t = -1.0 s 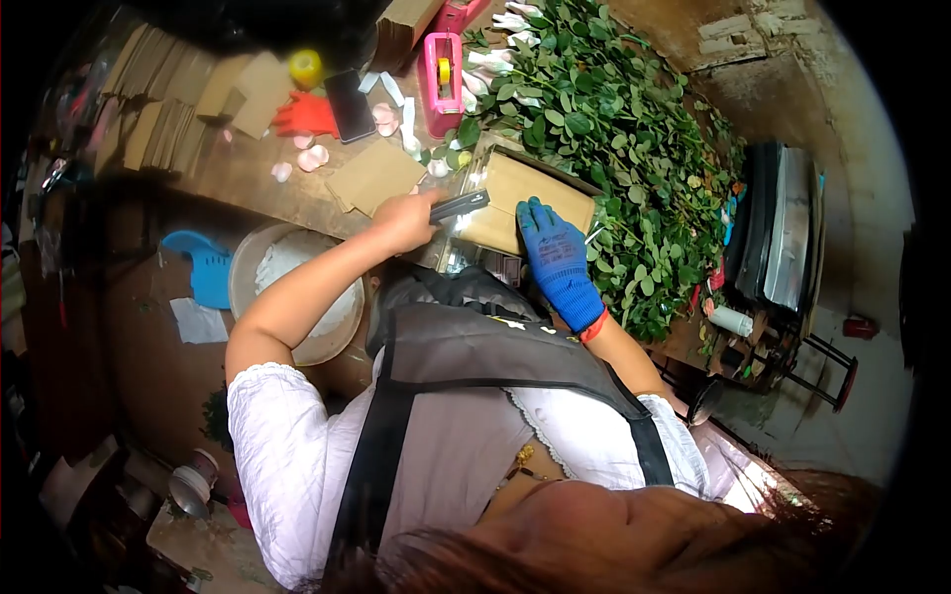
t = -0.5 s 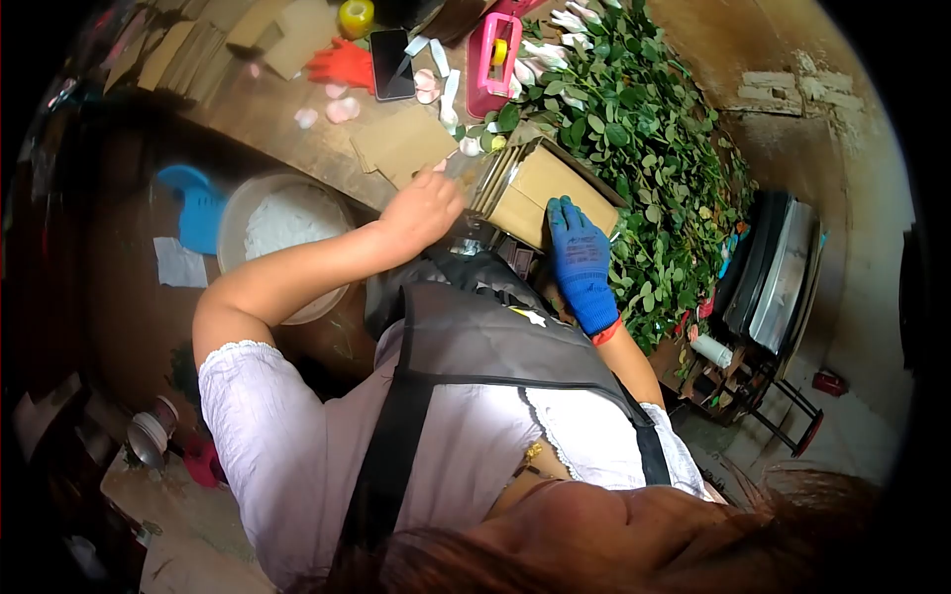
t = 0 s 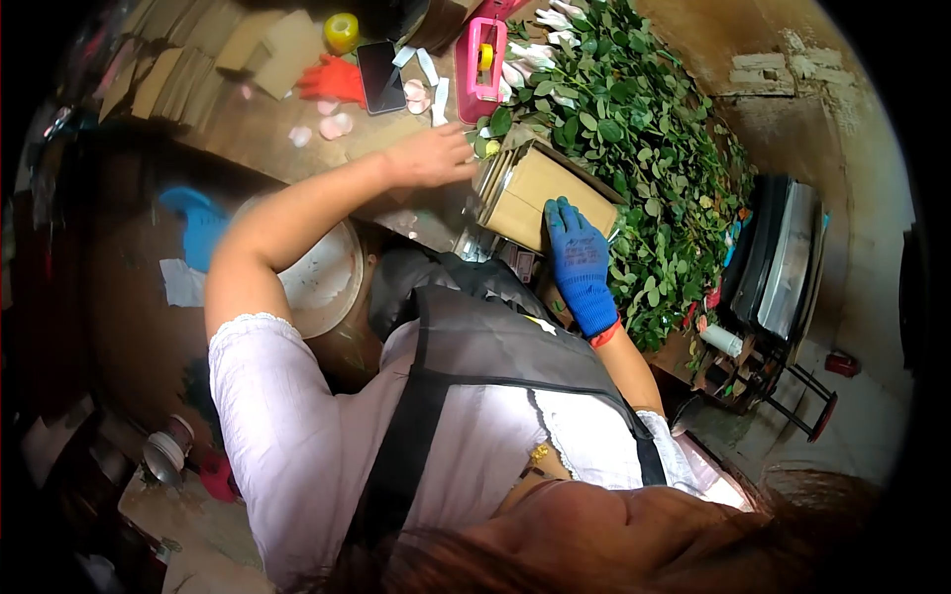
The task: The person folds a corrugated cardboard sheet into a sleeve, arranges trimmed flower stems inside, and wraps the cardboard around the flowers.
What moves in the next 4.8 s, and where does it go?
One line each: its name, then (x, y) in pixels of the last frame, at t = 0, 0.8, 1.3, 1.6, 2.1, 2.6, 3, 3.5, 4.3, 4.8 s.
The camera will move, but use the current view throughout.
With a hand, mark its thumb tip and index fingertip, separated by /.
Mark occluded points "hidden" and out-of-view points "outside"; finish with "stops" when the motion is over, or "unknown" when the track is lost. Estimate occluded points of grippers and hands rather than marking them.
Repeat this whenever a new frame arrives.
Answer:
black stapler: hidden (491, 151) (658, 256) (650, 266) (607, 275) (570, 219) (490, 164) (471, 178) stops
left hand: (456, 166)/(462, 161) (470, 186)/(463, 142) (561, 257)/(604, 201) (554, 254)/(591, 212) (556, 253)/(591, 213) (558, 216)/(553, 175) (470, 175)/(471, 139) (481, 87)/(472, 104) (519, 206)/(489, 203) (501, 102)/(494, 117)
right hand: (560, 234)/(555, 202) (534, 262)/(570, 202) (614, 262)/(625, 244) (611, 275)/(632, 257) (581, 295)/(600, 280) (605, 247)/(625, 219) (630, 278)/(649, 257) (604, 283)/(619, 258) (614, 268)/(626, 244) (563, 226)/(555, 200)

